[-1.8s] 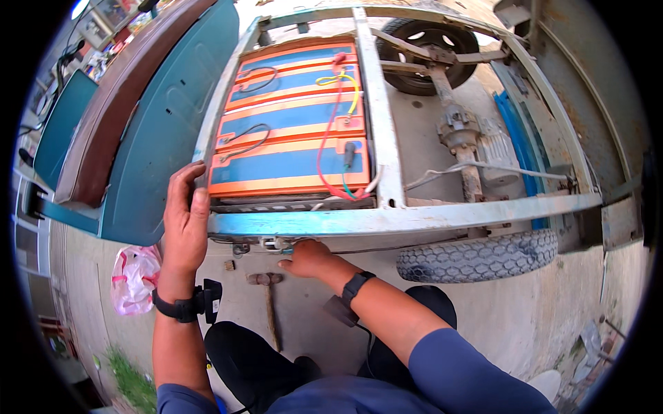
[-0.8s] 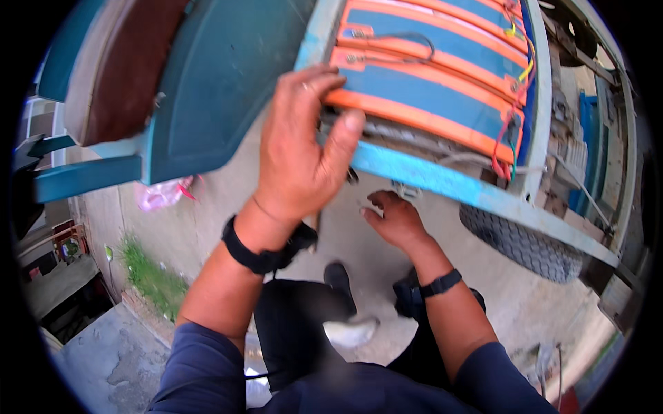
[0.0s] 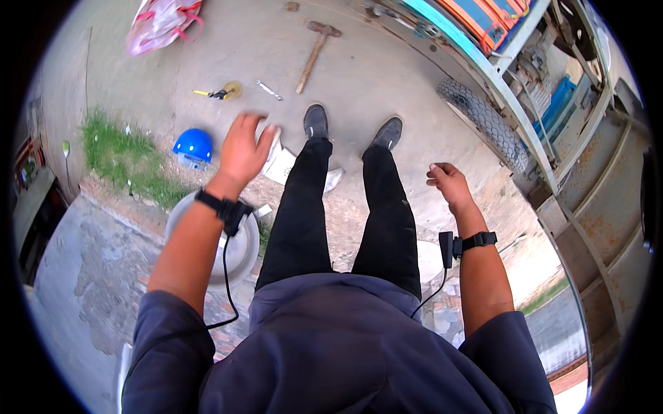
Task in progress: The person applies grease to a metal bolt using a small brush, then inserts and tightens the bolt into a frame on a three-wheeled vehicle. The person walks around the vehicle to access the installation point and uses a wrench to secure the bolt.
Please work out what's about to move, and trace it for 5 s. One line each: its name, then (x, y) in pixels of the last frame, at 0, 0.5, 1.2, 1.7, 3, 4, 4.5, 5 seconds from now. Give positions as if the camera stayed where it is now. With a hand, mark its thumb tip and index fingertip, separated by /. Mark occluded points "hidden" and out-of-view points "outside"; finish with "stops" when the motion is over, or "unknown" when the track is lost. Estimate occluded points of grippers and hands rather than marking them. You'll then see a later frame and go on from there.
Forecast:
left hand: (270, 130)/(263, 118) (270, 280)/(266, 276) (271, 291)/(271, 287) (192, 262)/(193, 257) (77, 191)/(82, 191) unknown
right hand: (432, 166)/(431, 168) (410, 142)/(414, 138) (409, 133)/(417, 129) (276, 67)/(303, 64) unknown

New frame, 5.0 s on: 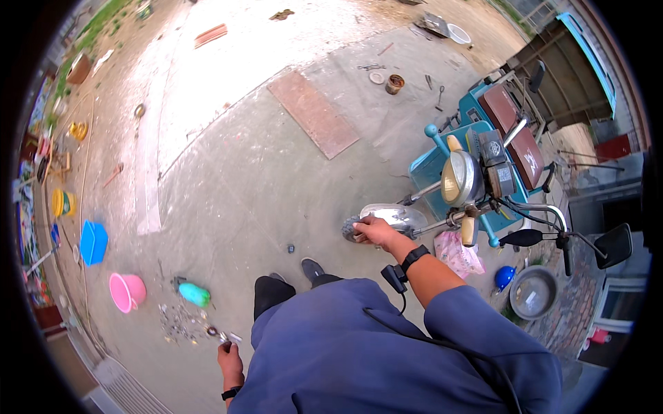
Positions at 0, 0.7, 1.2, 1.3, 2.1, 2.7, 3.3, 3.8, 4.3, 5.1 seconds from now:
silver ring wrench: (366, 67) (366, 67) (366, 67) (366, 67) (366, 67) (366, 67) (366, 67) (366, 67) (363, 68) (372, 32)
left hand: (233, 344)/(230, 343) (173, 145)/(171, 146) (213, 73)/(210, 77) (221, 61)/(217, 64) (333, 3)/(330, 4) (371, 22)/(369, 24) (370, 61)/(367, 62) (369, 65)/(366, 68) (366, 67)/(364, 70) (378, 35)/(376, 38)
right hand: (355, 225)/(355, 227) (354, 172)/(353, 181) (369, 92)/(367, 102) (371, 80)/(369, 90) (385, 64)/(380, 70) (383, 53)/(379, 57) (370, 64)/(368, 70) (368, 69)/(369, 74) (365, 69)/(363, 73) (372, 59)/(370, 64)

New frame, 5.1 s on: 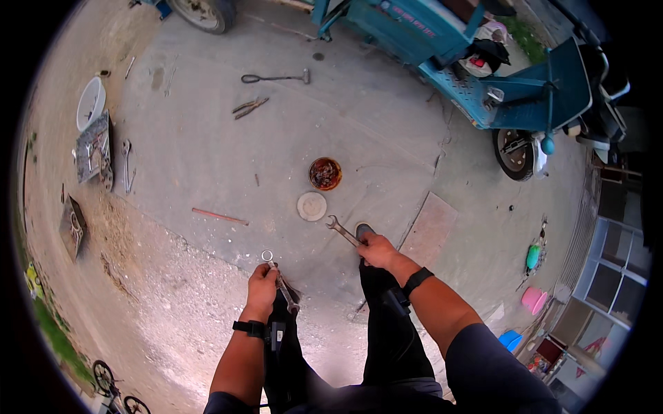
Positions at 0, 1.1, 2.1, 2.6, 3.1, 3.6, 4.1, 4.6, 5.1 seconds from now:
silver ring wrench: (280, 283) (470, 178) (557, 182) (562, 169) (574, 139) (575, 111) (555, 47) (554, 37) (532, 2)
rusty open-end wrench: (350, 237) (509, 320) (556, 289) (589, 218) (594, 161) (582, 78) (561, 31) outside outside
left hand: (274, 268)/(276, 265) (479, 183)/(461, 174) (560, 186)/(552, 186) (566, 175)/(559, 175) (578, 142)/(572, 141) (578, 111)/(577, 115) (557, 45)/(553, 47) (550, 28)/(546, 31) outside
right hand: (360, 248)/(361, 243) (506, 323)/(500, 318) (553, 293)/(547, 292) (587, 222)/(583, 221) (594, 165)/(590, 165) (584, 83)/(580, 81) (564, 34)/(560, 34) outside outside

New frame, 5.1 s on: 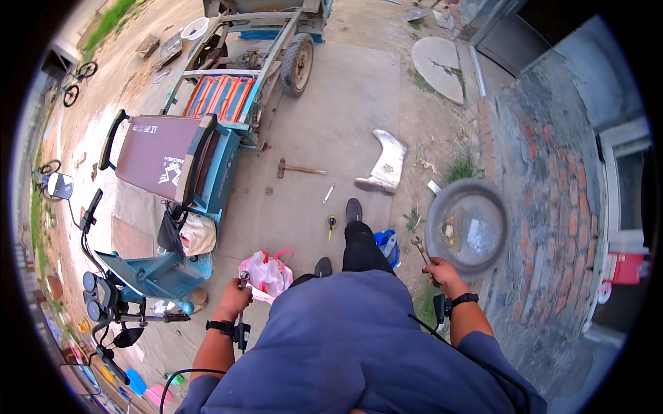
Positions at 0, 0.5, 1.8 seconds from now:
silver ring wrench: (241, 302) (265, 269) (352, 398)
rusty open-end wrench: (427, 259) (427, 158) (304, 250)
left hand: (249, 290)/(245, 285) (272, 266)/(267, 269) (332, 390)/(336, 388)
right hand: (424, 269)/(425, 260) (428, 166)/(426, 164) (313, 258)/(311, 250)

